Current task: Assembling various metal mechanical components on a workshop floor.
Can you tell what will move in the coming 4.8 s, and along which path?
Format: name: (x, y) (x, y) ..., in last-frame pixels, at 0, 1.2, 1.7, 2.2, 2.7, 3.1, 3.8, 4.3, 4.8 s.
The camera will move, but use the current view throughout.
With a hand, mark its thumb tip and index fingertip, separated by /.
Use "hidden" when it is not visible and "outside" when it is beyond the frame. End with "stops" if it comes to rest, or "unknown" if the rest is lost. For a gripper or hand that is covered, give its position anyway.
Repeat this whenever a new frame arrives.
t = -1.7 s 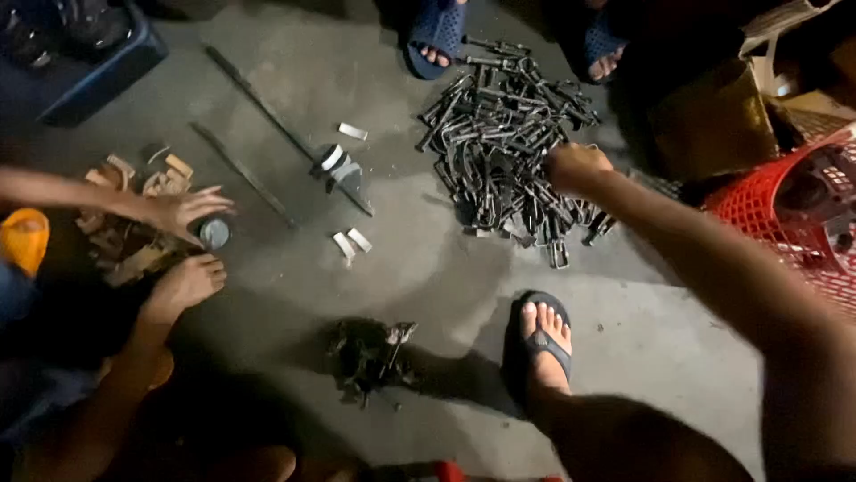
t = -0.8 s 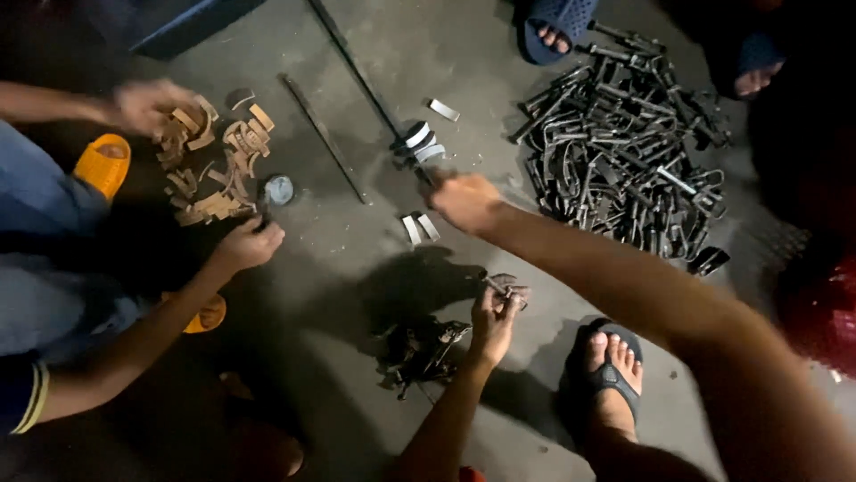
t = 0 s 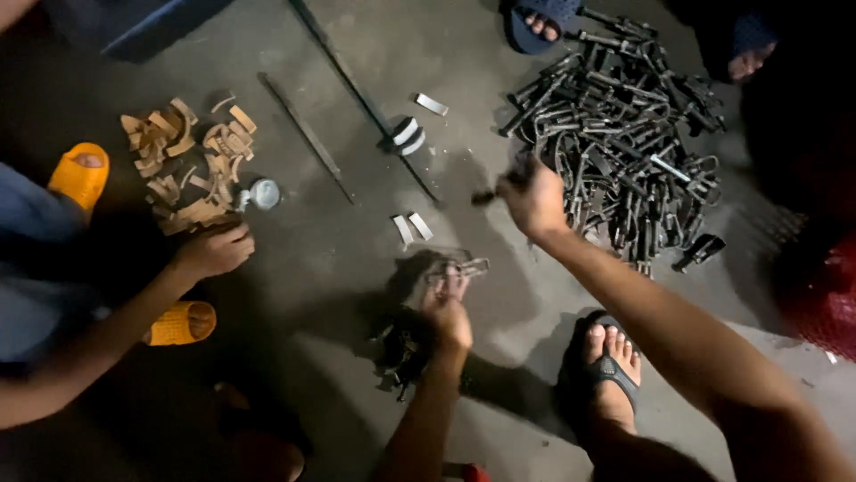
curved metal shoe assembly: (448, 276) (474, 270) (550, 320) (538, 347) (529, 368) (486, 280) (473, 277) (466, 275) (464, 275)
L-shaped socket wrench: (490, 195) (533, 300) hidden hidden hidden hidden hidden (495, 233) (538, 326)
curved lining strip with white glue: (420, 225) (420, 225) (420, 225) (420, 225) (420, 225) (420, 225) (420, 225) (430, 218) (491, 281)
long metal bolt clamp: (463, 268) (450, 264) (521, 256) (558, 232) stops
dark metal bolt clamp: (636, 270) (636, 270) (636, 270) (619, 269) (508, 281) (446, 265) stops
left hand: (454, 266)/(457, 274) (447, 266)/(440, 267) (518, 248)/(502, 239) (612, 306)/(625, 297) (518, 298)/(514, 285) (456, 267)/(439, 263) (468, 280)/(457, 276) (463, 280)/(449, 277) (465, 274)/(456, 272)
right hand: (489, 190)/(509, 188) (512, 270)/(512, 276) (563, 337)/(562, 322) (567, 363)/(584, 333) (554, 359)/(582, 319) (513, 303)/(520, 294) (488, 270)/(498, 243) (441, 231)/(449, 218) (503, 286)/(509, 294)

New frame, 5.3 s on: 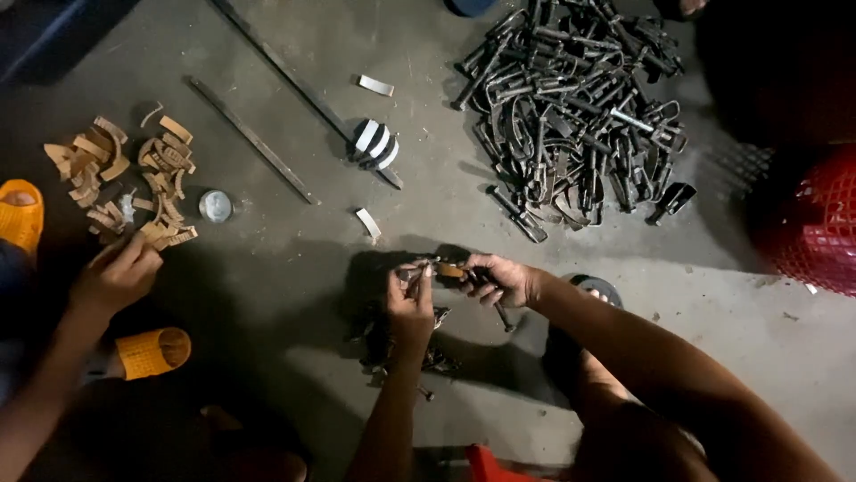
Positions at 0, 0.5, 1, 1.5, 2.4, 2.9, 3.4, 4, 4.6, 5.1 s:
L-shaped socket wrench: (499, 309) (493, 312) (562, 278) (627, 247) hidden hidden hidden hidden hidden hidden
dark metal bolt clamp: (415, 265) (410, 262) (414, 262) (416, 258) (408, 252) (410, 248) (411, 256) (413, 255) hidden hidden
steel U-clamp with bolt: hidden hidden hidden hidden (464, 257) (461, 253) (449, 260) stops
left hand: (432, 271)/(422, 270) (423, 269)/(414, 270) (427, 269)/(418, 271) (432, 266)/(417, 269) (425, 269)/(407, 270) (421, 267)/(409, 266) (428, 259)/(418, 254) (428, 260)/(425, 253) (435, 270)/(426, 229) (384, 238)/(403, 248)
right hand: (464, 267)/(468, 276) (459, 268)/(463, 273) (489, 263)/(493, 267) (583, 225)/(582, 234) (471, 260)/(467, 263) (454, 259)/(460, 249) (450, 265)/(446, 254) (445, 265)/(442, 250) (429, 269)/(430, 259) (449, 276)/(456, 257)

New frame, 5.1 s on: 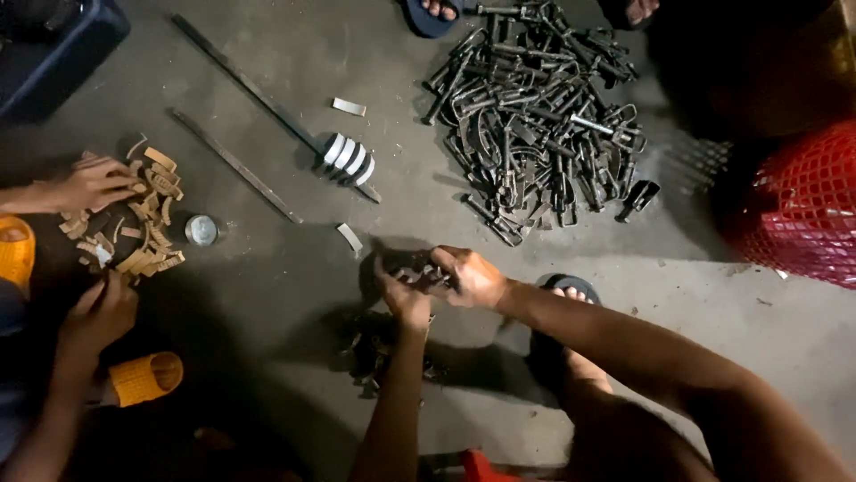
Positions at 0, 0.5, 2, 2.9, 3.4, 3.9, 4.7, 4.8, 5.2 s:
curved metal shoe assembly: (420, 277) (413, 255) outside outside outside outside outside outside outside
L-shaped socket wrench: hidden (467, 278) outside outside outside outside outside outside outside
steel U-clamp with bolt: (433, 277) (436, 265) outside outside outside outside outside outside outside
left hand: (369, 257)/(391, 266) (439, 266)/(404, 246) outside outside outside outside outside outside outside
right hand: (431, 288)/(436, 269) (472, 303)/(478, 280) outside outside outside outside outside outside outside

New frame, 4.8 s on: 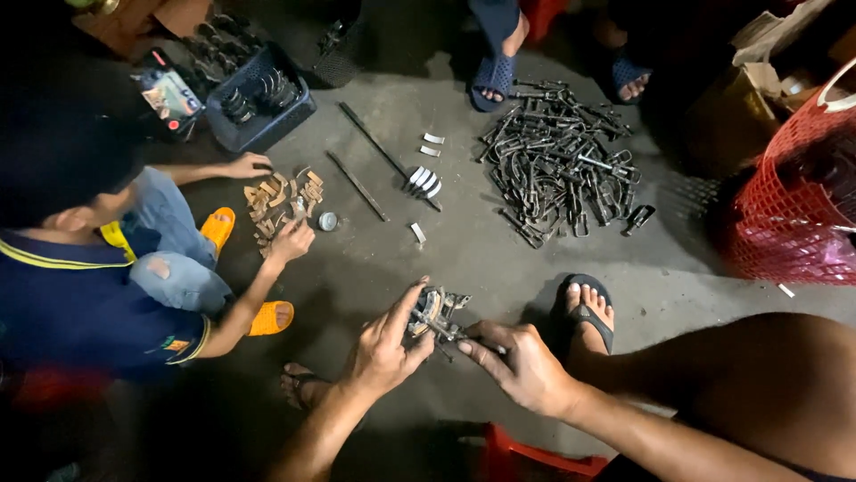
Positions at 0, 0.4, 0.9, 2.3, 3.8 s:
curved metal shoe assembly: (428, 313) (429, 313) (430, 315) (451, 327) (440, 322)
L-shaped socket wrench: (487, 345) (507, 394) (501, 391) (486, 353) (497, 365)
steel U-clamp with bolt: (439, 328) (438, 325) (437, 330) (456, 330) (450, 336)
left hand: (427, 333)/(416, 283) (432, 333)/(417, 286) (428, 339)/(421, 289) (433, 347)/(449, 302) (439, 345)/(438, 295)
right hand: (466, 347)/(467, 349) (472, 339)/(474, 359) (466, 341)/(459, 372) (468, 339)/(466, 333) (467, 329)/(463, 327)

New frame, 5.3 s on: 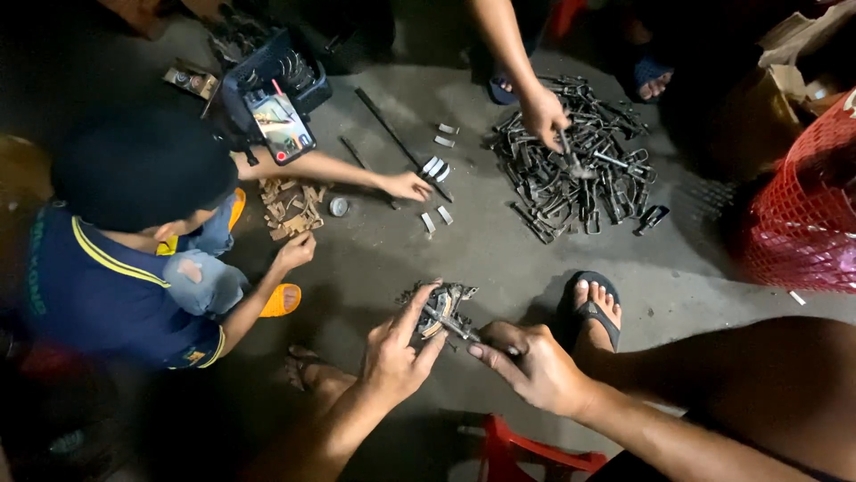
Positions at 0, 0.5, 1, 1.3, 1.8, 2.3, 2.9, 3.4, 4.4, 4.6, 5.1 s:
curved metal shoe assembly: (435, 312) (432, 313) (430, 320) (432, 320) (436, 317) (437, 320) (436, 318) (423, 317) (458, 342) (457, 340) (430, 330)
L-shaped socket wrench: (506, 351) (511, 387) (493, 353) (496, 351) (498, 349) (497, 353) (495, 345) (501, 333) (503, 345) (505, 352) (515, 336)
steel U-clamp with bolt: (449, 324) (446, 325) (447, 326) (448, 326) (450, 325) (449, 330) (450, 327) (441, 325) (475, 345) (473, 346) (448, 332)
left hand: (436, 337)/(429, 286) (436, 339)/(429, 286) (437, 344)/(433, 297) (437, 344)/(433, 296) (439, 346)/(438, 288) (421, 348)/(435, 294) (434, 350)/(431, 288) (431, 337)/(426, 292) (454, 353)/(461, 339) (456, 352)/(459, 338) (449, 346)/(451, 324)
right hand: (476, 356)/(482, 358) (475, 350)/(488, 364) (470, 360)/(475, 365) (468, 356)/(477, 374) (472, 352)/(475, 361) (472, 358)/(479, 370) (471, 352)/(479, 368) (473, 344)/(477, 348) (482, 320)/(496, 322) (479, 328)/(498, 326) (503, 310)/(502, 317)

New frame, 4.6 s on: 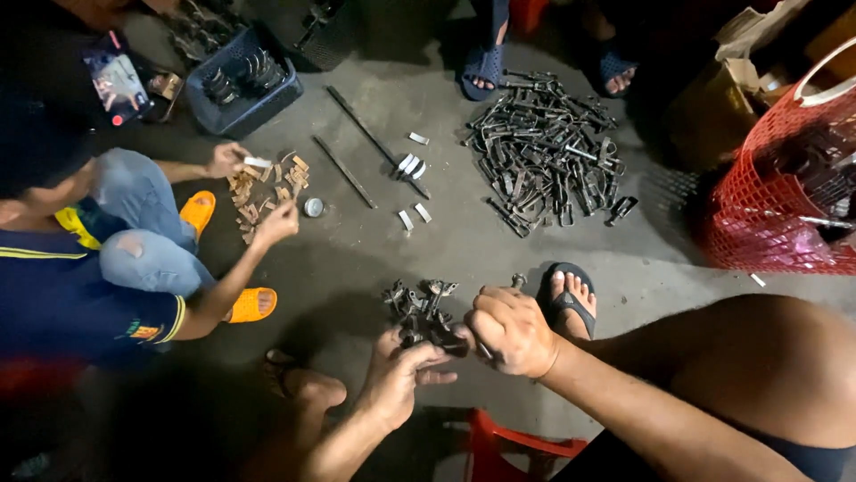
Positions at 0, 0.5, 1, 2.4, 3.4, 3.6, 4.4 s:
curved metal shoe assembly: (436, 337) (409, 328) (412, 323) (422, 321) (404, 307) (405, 299) hidden
L-shaped socket wrench: (483, 348) (494, 331) (489, 321) (497, 312) (476, 345) (475, 318) (472, 296)
steel U-clamp with bolt: (452, 343) (427, 329) (434, 328) (442, 322) (422, 319) (424, 311) hidden
left hand: (435, 349)/(438, 335) (428, 344)/(429, 321) (427, 333)/(418, 286) (441, 332)/(435, 312) (408, 314)/(415, 258) (396, 319)/(375, 237) (349, 327)/(354, 307)
right hand: (457, 325)/(476, 322) (481, 306)/(480, 313) (492, 292)/(485, 312) (498, 278)/(489, 313) (440, 323)/(449, 344) (438, 332)/(443, 323) (477, 303)/(482, 302)

